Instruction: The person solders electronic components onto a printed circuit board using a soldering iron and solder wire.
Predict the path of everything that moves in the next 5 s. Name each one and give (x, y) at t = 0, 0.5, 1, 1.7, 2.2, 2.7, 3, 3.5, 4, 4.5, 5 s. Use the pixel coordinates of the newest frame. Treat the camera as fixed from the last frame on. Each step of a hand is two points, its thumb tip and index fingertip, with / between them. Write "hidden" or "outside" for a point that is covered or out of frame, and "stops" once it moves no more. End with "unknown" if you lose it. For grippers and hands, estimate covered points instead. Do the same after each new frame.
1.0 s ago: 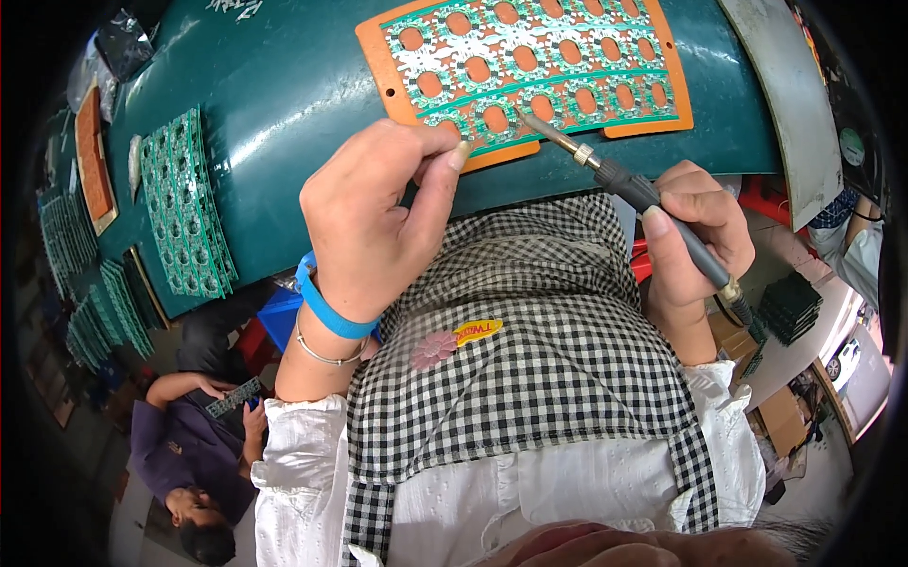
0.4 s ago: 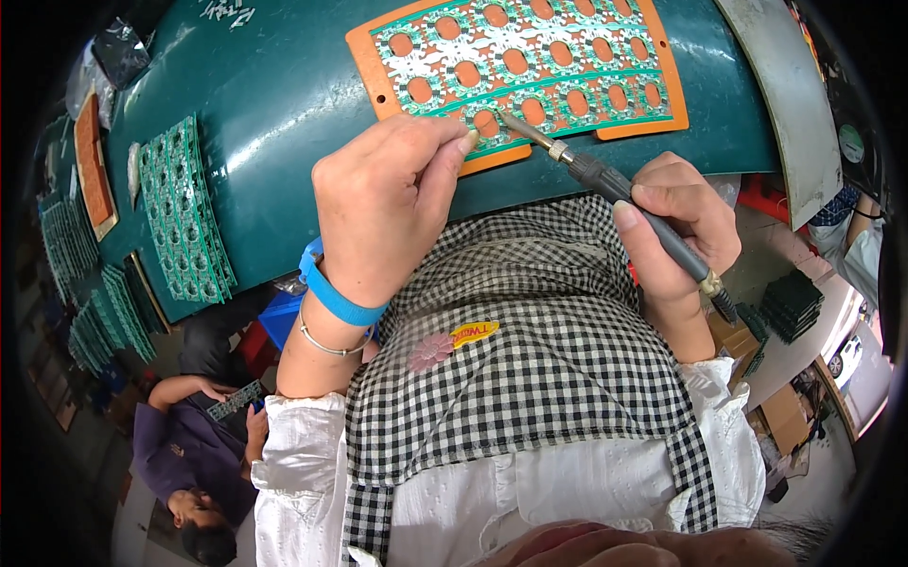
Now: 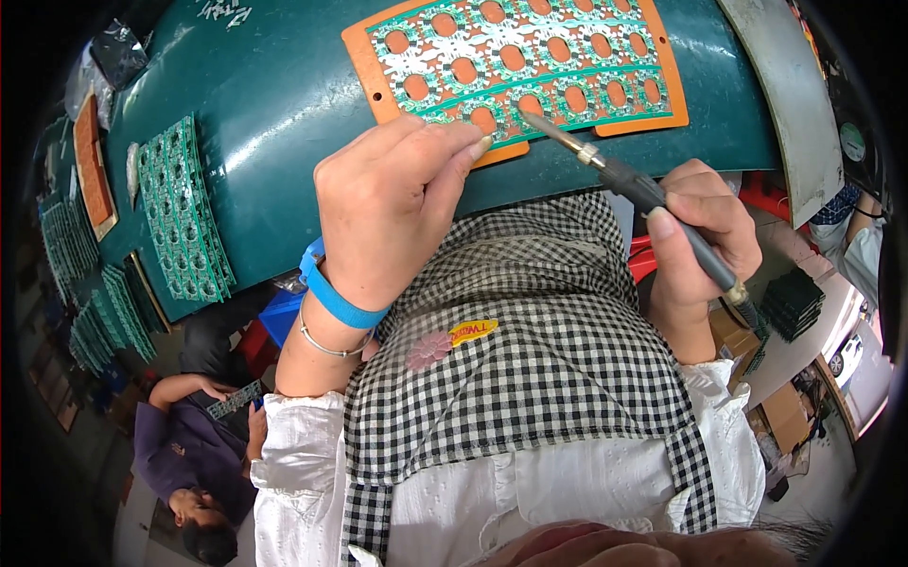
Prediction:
soldering iron with dark gray handle: (638, 191) (626, 194) (662, 179) (645, 183) (658, 183) (697, 186) (683, 177) (682, 179) (705, 192) (680, 181) (692, 178)
green circuit board panel with oval holes: (514, 62) (511, 60) (506, 57) (503, 55) (499, 57) (513, 60) (506, 61) (507, 60) (572, 37) (496, 60) (493, 61)
orange board-holding jig: (512, 67) (510, 64) (506, 61) (503, 59) (500, 62) (513, 65) (506, 65) (507, 64) (587, 43) (497, 65) (494, 66)
left hand: (470, 142)/(471, 133) (486, 139)/(487, 128) (491, 129)/(489, 119) (497, 129)/(499, 118) (519, 130)/(519, 117) (515, 131)/(510, 128) (533, 119)/(530, 111) (547, 126)/(549, 114) (575, 38)/(567, 34) (542, 126)/(539, 117) (541, 139)/(539, 131)
right hand: (642, 206)/(670, 205) (628, 210)/(657, 206) (673, 192)/(697, 192) (648, 197)/(676, 194) (662, 199)/(690, 196) (704, 200)/(726, 201) (688, 185)/(710, 184) (685, 188)/(707, 190) (710, 205)/(735, 201) (685, 192)/(707, 192) (699, 191)/(722, 192)

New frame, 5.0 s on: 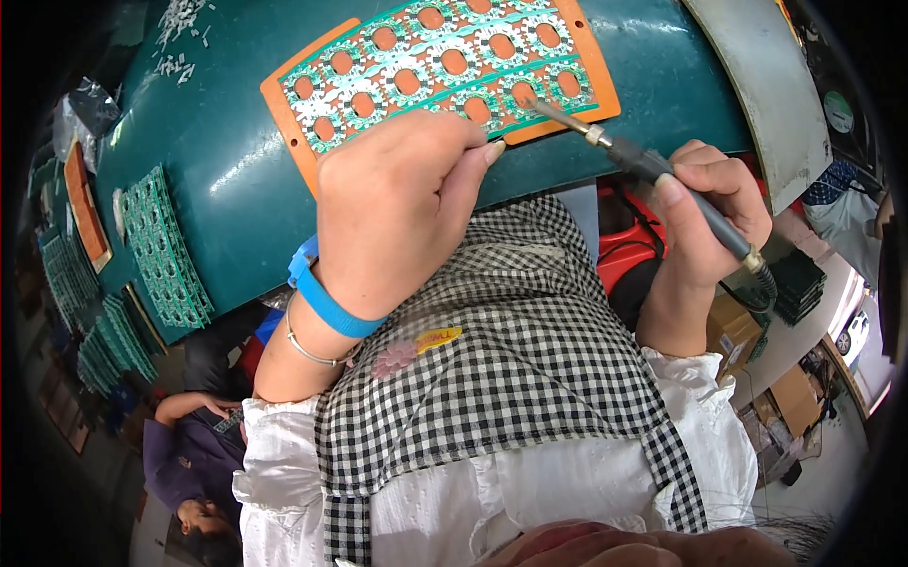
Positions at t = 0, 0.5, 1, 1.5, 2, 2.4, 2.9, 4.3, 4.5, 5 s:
soldering iron with dark gray handle: (648, 167) (660, 154) (658, 152) (674, 160) (668, 161) (695, 164) (669, 164) (698, 147) (742, 134) (804, 53)
green circuit board panel with oval holes: (424, 79) (429, 76) (429, 73) (432, 71) (427, 70) (434, 68) (434, 68) (434, 68) (434, 68) (456, 66)
left hand: (482, 149)/(477, 142) (498, 119)/(491, 110) (495, 112)/(494, 101) (505, 121)/(508, 112) (520, 110)/(523, 99) (520, 119)/(512, 113) (516, 107)/(510, 105) (532, 123)/(526, 116) (477, 129)/(459, 111) (441, 166)/(442, 21)
right hand: (657, 181)/(682, 178) (671, 163)/(693, 162) (666, 162)/(688, 162) (685, 171)/(706, 173) (677, 172)/(699, 174) (705, 175)/(723, 173) (683, 174)/(704, 175) (712, 161)/(731, 162) (759, 165)/(774, 159) unknown

